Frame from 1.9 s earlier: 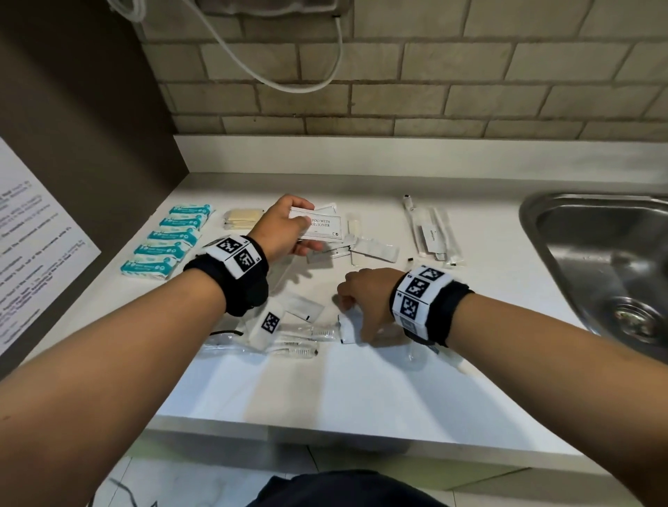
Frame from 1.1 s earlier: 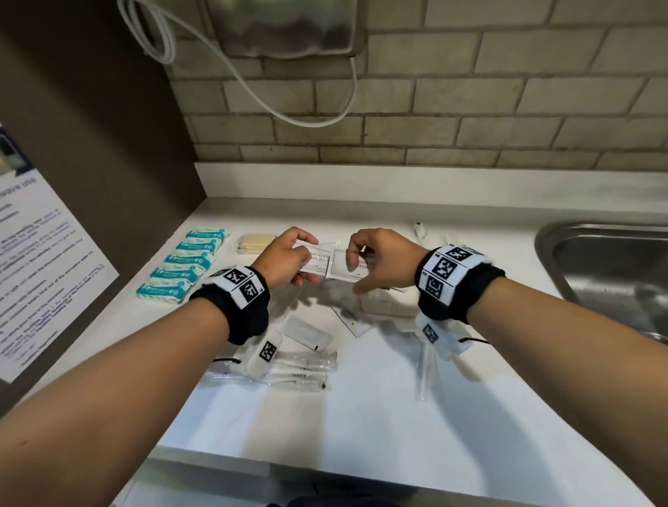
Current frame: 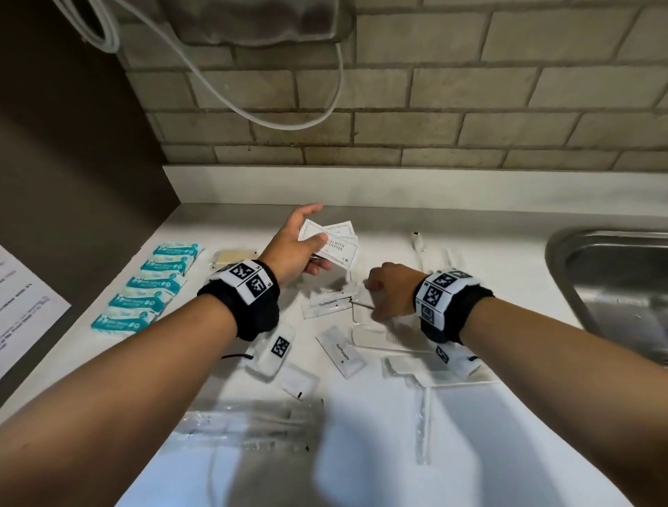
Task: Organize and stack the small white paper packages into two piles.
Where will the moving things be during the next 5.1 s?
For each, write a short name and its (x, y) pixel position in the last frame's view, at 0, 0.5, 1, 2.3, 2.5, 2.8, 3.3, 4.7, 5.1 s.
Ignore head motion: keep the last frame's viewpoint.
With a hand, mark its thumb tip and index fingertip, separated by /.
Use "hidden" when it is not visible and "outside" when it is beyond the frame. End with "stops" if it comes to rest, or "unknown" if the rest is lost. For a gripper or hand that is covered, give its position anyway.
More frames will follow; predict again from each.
stack of white shampoo sachets: (332, 244) (324, 248) (313, 269) (257, 295) (230, 302) (198, 316) (202, 327) (206, 324) (207, 326)
white shampoo sachet: (367, 301) (369, 273) (362, 252) hidden hidden hidden hidden hidden hidden
left hand: (322, 236)/(323, 208) (310, 243)/(313, 233) (290, 253)/(301, 249) (259, 294)/(258, 290) (223, 306)/(225, 301) (187, 329)/(193, 312) (185, 338)/(188, 325) (194, 320)/(189, 298) (194, 318)/(191, 297)
right hand: (374, 313)/(371, 291) (372, 261)/(369, 267) (361, 241)/(354, 244) (274, 321)/(278, 292) (247, 334)/(248, 303) (207, 326)/(222, 317) (208, 336)/(220, 320) (226, 328)/(226, 325) (222, 329)/(222, 327)

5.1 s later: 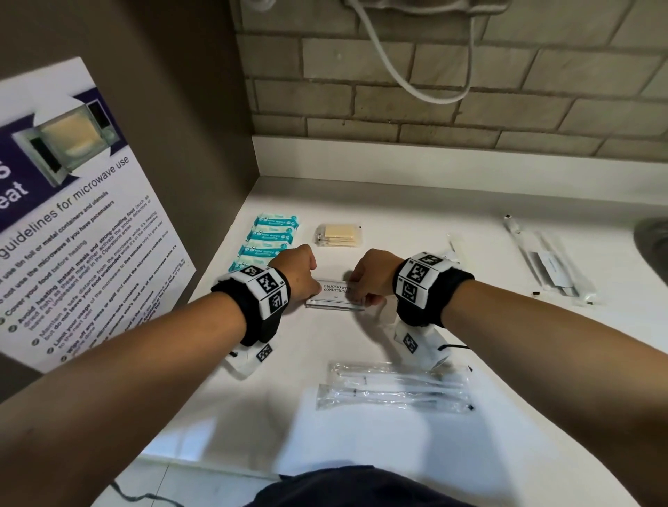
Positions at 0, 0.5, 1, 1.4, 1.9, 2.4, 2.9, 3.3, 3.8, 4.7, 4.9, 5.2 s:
stack of white shampoo sachets: (334, 295) (335, 295) (350, 305) stops
stack of white toothpaste sachets: hidden hidden hidden hidden (443, 253) (439, 253) (428, 271) (433, 268) (510, 259) (501, 239) (498, 235) (446, 248)
white toothpaste sachet: hidden hidden hidden (441, 283) (444, 259) hidden hidden hidden hidden hidden hidden hidden
white toothpaste sachet: (461, 324) (461, 324) (461, 324) (461, 324) (461, 324) (461, 324) (452, 317) (463, 295) (500, 261) hidden hidden hidden
white toothpaste sachet: (553, 269) (553, 269) (553, 269) (553, 269) (553, 269) (553, 269) (553, 269) hidden hidden hidden hidden (461, 288)
left hand: (318, 287)/(313, 267) (317, 284)/(314, 271) (383, 238)/(392, 239) (440, 266)/(430, 261) (436, 244)/(446, 243) (425, 249)/(440, 247) (404, 271)/(423, 265) (412, 263)/(429, 257) (507, 255)/(511, 248) (494, 236)/(501, 231) (491, 234)/(500, 229) (440, 244)/(446, 239)
right hand: (354, 297)/(354, 296) (351, 291)/(356, 284) (454, 267)/(442, 264) (460, 280)/(453, 282) (463, 264)/(462, 255) (469, 305)/(474, 280) (484, 336)/(491, 332) (490, 315)/(487, 299) (522, 268)/(531, 247) (533, 303)/(529, 274) (532, 282)/(531, 257) (474, 320)/(468, 293)

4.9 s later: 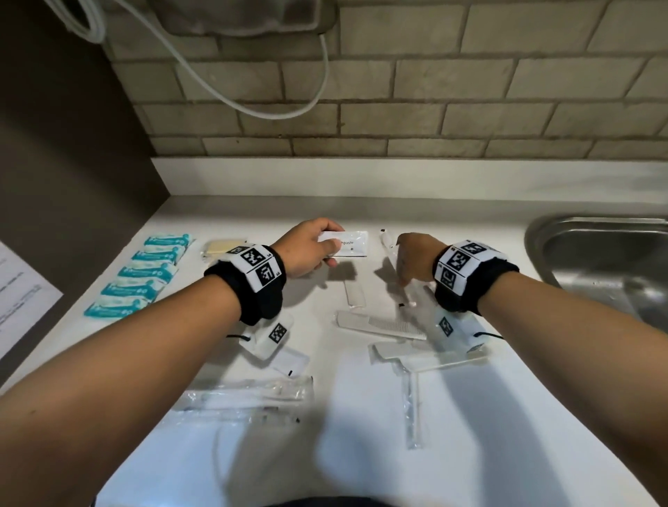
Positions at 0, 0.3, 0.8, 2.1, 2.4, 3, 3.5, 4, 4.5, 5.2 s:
stack of white toothpaste sachets: (344, 244) (289, 260) (240, 278) (229, 295) (236, 298) (238, 294) (243, 297) (243, 285) (278, 312) (307, 338)
white toothpaste sachet: hidden (309, 300) hidden (254, 275) (242, 268) (222, 282) (233, 266) (233, 284) hidden hidden
white toothpaste sachet: (288, 362) (288, 362) (268, 350) (273, 304) (269, 289) (259, 287) (258, 271) (258, 285) hidden hidden
left hand: (339, 243)/(346, 238) (283, 256)/(289, 251) (236, 273)/(242, 268) (230, 290)/(242, 287) (225, 287)/(242, 288) (221, 285)/(243, 278) (225, 290)/(248, 282) (226, 277)/(236, 283) (268, 321)/(279, 313) (293, 337)/(296, 332)
right hand: (395, 288)/(400, 262) (320, 331)/(320, 303) (253, 363)/(279, 348) (272, 290)/(278, 293) (259, 284)/(268, 286) (246, 280)/(245, 278) (246, 269)/(242, 240) (246, 284)/(269, 270) (297, 327)/(299, 315) (311, 355)/(318, 340)

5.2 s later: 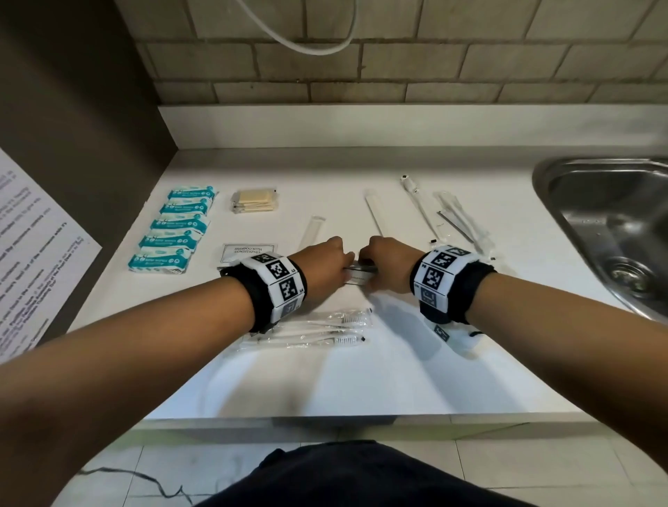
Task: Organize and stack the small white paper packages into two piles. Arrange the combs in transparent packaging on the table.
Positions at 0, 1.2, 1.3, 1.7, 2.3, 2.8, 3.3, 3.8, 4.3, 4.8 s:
stack of white toothpaste sachets: (358, 272) (357, 273) (355, 274) (305, 209) (249, 213) (247, 222) stops
white comb in clear wrapper: (310, 236) (310, 236) (310, 236) (310, 236) (310, 236) (310, 236) (310, 236) (310, 236) (316, 221) (322, 206)
left hand: (346, 271)/(344, 269) (353, 280)/(347, 275) (344, 275)/(345, 271) (294, 210)/(285, 191) (245, 212)/(225, 200) (241, 218)/(225, 214) (239, 220)/(226, 210) (236, 202)/(223, 200) (317, 234)/(310, 223) (322, 236)/(314, 235)
right hand: (364, 286)/(366, 274) (371, 284)/(370, 273) (370, 282)/(370, 269) (322, 220)/(321, 207) (265, 224)/(272, 206) (261, 226)/(268, 228) (259, 229)/(272, 229) (270, 207)/(287, 213) (359, 235)/(377, 231) (377, 219)/(383, 209)

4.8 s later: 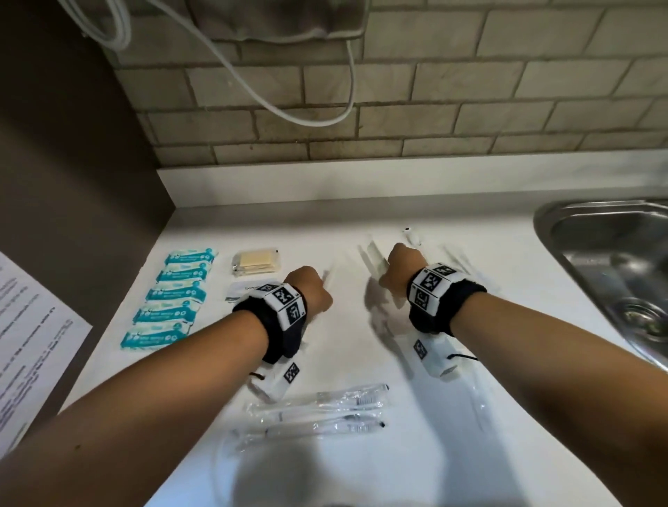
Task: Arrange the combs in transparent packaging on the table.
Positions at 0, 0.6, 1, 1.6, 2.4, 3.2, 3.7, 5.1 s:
white comb in clear wrapper: (330, 276) (444, 296) (432, 292) (433, 284) (346, 269) (329, 273) (325, 286) (309, 279)
white comb in clear wrapper: (378, 261) (473, 240) (490, 255) (516, 278) (394, 231) (381, 229) (371, 237) (392, 280)
white comb in clear wrapper: hidden (442, 327) (419, 313) (440, 319) (374, 298) (371, 284) stops
white comb in clear wrapper: hidden (467, 345) (467, 345) (482, 344) (382, 298) (368, 292) (368, 292) (359, 275)
white comb in clear wrapper: hidden (491, 350) (491, 350) (485, 335) (384, 281) (396, 291) (384, 292) (374, 274)
left hand: (330, 301)/(321, 302) (440, 321)/(429, 312) (432, 306)/(418, 304) (432, 294)/(425, 297) (361, 290)/(354, 288) (330, 260)/(338, 267) (326, 270)/(324, 271) (390, 318)/(383, 278)
right hand: (385, 279)/(390, 267) (492, 252)/(492, 260) (485, 314)/(525, 301) (491, 328)/(510, 303) (381, 279)/(389, 265) (381, 278)/(394, 254) (373, 280)/(385, 255) (397, 286)/(400, 269)

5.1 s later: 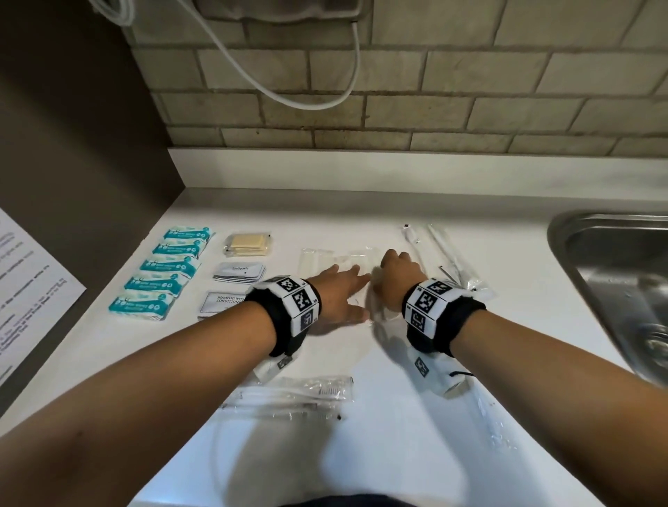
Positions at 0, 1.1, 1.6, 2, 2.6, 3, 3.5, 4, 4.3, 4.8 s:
white comb in clear wrapper: (376, 274) (368, 262) (368, 262) (368, 262) (368, 262) (368, 262) (368, 262) (368, 262) (371, 275) (374, 270)
white comb in clear wrapper: (326, 267) (306, 275) (306, 275) (307, 275) (312, 257) stops
white comb in clear wrapper: (344, 267) (337, 265) (337, 265) (337, 265) (338, 272) (336, 276) (334, 273) (333, 270) (335, 257) (335, 257)
left hand: (368, 312)/(369, 272) (298, 309)/(288, 296) (298, 306)/(284, 296) (299, 307)/(281, 301) (349, 303)/(336, 290) (342, 308)/(330, 292) (339, 306)/(328, 291) (340, 304)/(327, 291) (360, 303)/(349, 287) (366, 311)/(350, 294)
right hand: (382, 281)/(389, 265) (311, 301)/(314, 286) (308, 304)/(312, 288) (310, 302)/(312, 288) (352, 308)/(357, 299) (352, 309)/(354, 290) (348, 304)/(350, 285) (350, 302)/(352, 283) (383, 295)/(376, 271) (382, 304)/(383, 292)

